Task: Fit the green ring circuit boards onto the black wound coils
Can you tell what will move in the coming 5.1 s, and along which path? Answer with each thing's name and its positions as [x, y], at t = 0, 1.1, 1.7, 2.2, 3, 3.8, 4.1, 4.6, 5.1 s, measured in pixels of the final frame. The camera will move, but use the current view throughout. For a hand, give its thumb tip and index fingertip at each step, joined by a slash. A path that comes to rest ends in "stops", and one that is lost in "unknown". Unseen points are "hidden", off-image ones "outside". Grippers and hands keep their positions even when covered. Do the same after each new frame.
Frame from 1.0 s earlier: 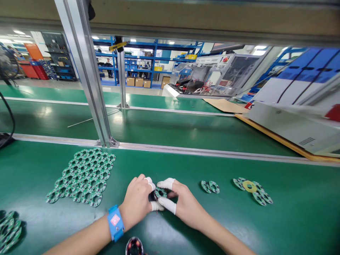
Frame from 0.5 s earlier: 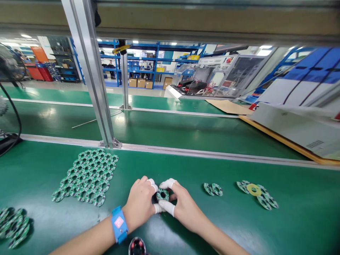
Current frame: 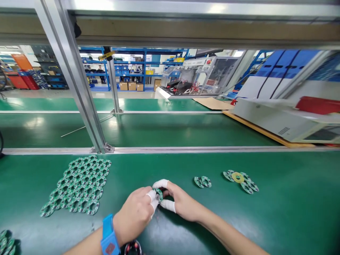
green ring circuit board: [158, 194] [130, 139] [44, 139] stops
black wound coil: [159, 200] [130, 143] [44, 141] stops
black wound coil: hidden hidden [155, 194] [147, 192] [151, 191] stops
green ring circuit board: [206, 182] [206, 182] [206, 182] [206, 182] [203, 175] [164, 174] [161, 180] hidden hidden
left hand: [155, 202]/[155, 210] [135, 145]/[132, 137] [154, 212]/[153, 173] [152, 204]/[157, 185] [141, 191]/[151, 172] [156, 203]/[149, 186] [153, 199]/[150, 188] [151, 184]/[150, 184] [149, 183]/[150, 187]
right hand: [161, 205]/[154, 190] outside [158, 204]/[156, 189] [157, 202]/[149, 203] [208, 175]/[204, 175] [161, 178]/[162, 174] [159, 183]/[160, 181] [153, 180]/[154, 184] [152, 184]/[154, 187]

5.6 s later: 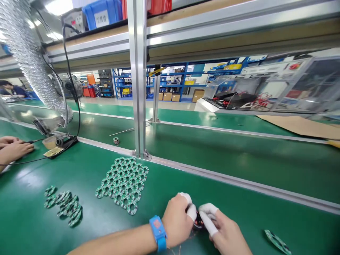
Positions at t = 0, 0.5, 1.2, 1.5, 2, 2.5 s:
green ring circuit board: hidden [212, 214] [204, 215] [201, 219] stops
left hand: [191, 208]/[193, 214] [204, 221]/[193, 201] [203, 239]/[190, 219] [206, 236]/[190, 220] [206, 237]/[191, 220] [201, 231]/[191, 222]
right hand: [199, 216]/[198, 219] [220, 209]/[215, 200] [206, 223]/[200, 214] [203, 228]/[196, 217] [202, 229]/[198, 218] [201, 229]/[195, 214]

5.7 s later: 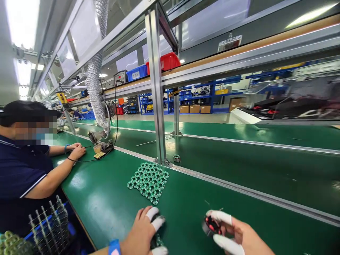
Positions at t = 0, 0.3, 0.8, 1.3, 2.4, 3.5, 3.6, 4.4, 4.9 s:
black wound coil: [211, 226] [233, 215] [202, 214] [204, 212] [209, 214] [208, 218] [205, 216] stops
green ring circuit board: hidden hidden [233, 192] [233, 192] [218, 195] [217, 205] [212, 208] [210, 212] [209, 208]
bunch of green ring boards: [157, 241] [196, 229] [258, 210] stops
left hand: outside/[164, 220] [238, 236]/[242, 213] [209, 233]/[209, 215] [206, 225]/[216, 218] [201, 197]/[204, 195] [217, 235]/[206, 217] [217, 231]/[206, 218] [216, 226]/[205, 218] [212, 225]/[206, 219]
right hand: [215, 231]/[207, 214] [233, 223]/[226, 206] [212, 230]/[210, 219] [215, 225]/[209, 231] [219, 202]/[216, 193] [216, 213]/[213, 210] [211, 218]/[207, 211] [209, 221]/[206, 209] [208, 218]/[205, 212]

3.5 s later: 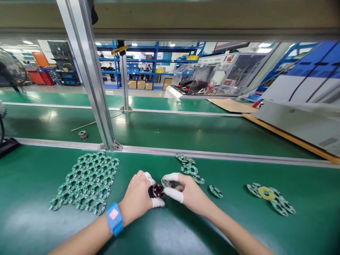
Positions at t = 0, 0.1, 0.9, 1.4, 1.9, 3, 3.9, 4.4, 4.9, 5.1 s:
black wound coil: [157, 191] [154, 192] [154, 193] [153, 192] [154, 192] [164, 194] [158, 195] [131, 137] [121, 141] [121, 141]
green ring circuit board: [166, 182] [162, 188] [160, 190] [161, 188] [162, 189] [163, 189] [157, 191] [130, 135] [120, 138] [120, 138]
left hand: [164, 204]/[155, 191] [165, 201]/[155, 192] [163, 196]/[154, 192] [160, 196]/[155, 192] [161, 197]/[156, 193] [155, 203]/[164, 203] [166, 199]/[160, 191] [143, 140]/[135, 138] [154, 204]/[162, 181] [156, 202]/[157, 171]
right hand: [165, 189]/[161, 184] [161, 196]/[157, 188] [158, 196]/[156, 184] [158, 195]/[155, 189] [159, 196]/[156, 190] [168, 197]/[158, 182] [160, 187]/[160, 186] unknown

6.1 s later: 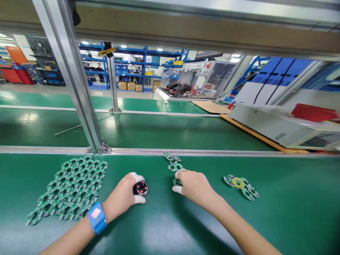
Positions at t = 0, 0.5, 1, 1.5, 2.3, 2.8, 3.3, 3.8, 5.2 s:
green ring circuit board: [177, 183] [160, 186] [156, 177] hidden hidden [157, 183] [151, 184] [146, 188] [146, 188]
left hand: [143, 200]/[145, 184] [151, 200]/[144, 184] [149, 202]/[141, 186] [141, 180]/[141, 183] [140, 181]/[142, 188] [150, 191]/[143, 183] [148, 201]/[142, 191] [147, 198]/[142, 190] [141, 195]/[141, 191]
right hand: [180, 184]/[179, 183] [162, 189]/[164, 180] [157, 183]/[152, 172] [152, 181]/[149, 179] [148, 184]/[149, 187] [158, 182]/[157, 175] [151, 188]/[148, 180] [148, 193]/[144, 183] [145, 193]/[142, 188]

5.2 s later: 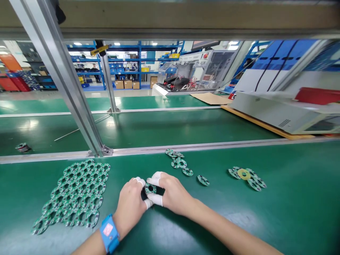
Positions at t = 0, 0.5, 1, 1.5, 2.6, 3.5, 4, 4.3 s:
green ring circuit board: [150, 188] [157, 191] [156, 189] [154, 190] [154, 187] [118, 138] [103, 142] [103, 142]
black wound coil: [145, 193] [147, 194] [148, 193] [147, 194] [155, 193] [119, 159] [105, 145] [105, 145]
left hand: [146, 195]/[145, 192] [150, 195]/[146, 190] [152, 196]/[147, 191] [152, 197]/[147, 191] [146, 202]/[154, 202] [130, 150]/[126, 140] [146, 207]/[152, 180] [141, 208]/[147, 178]
right hand: [149, 193]/[147, 188] [151, 198]/[156, 193] [156, 198]/[160, 193] [152, 198]/[153, 191] [159, 195]/[150, 184] unknown

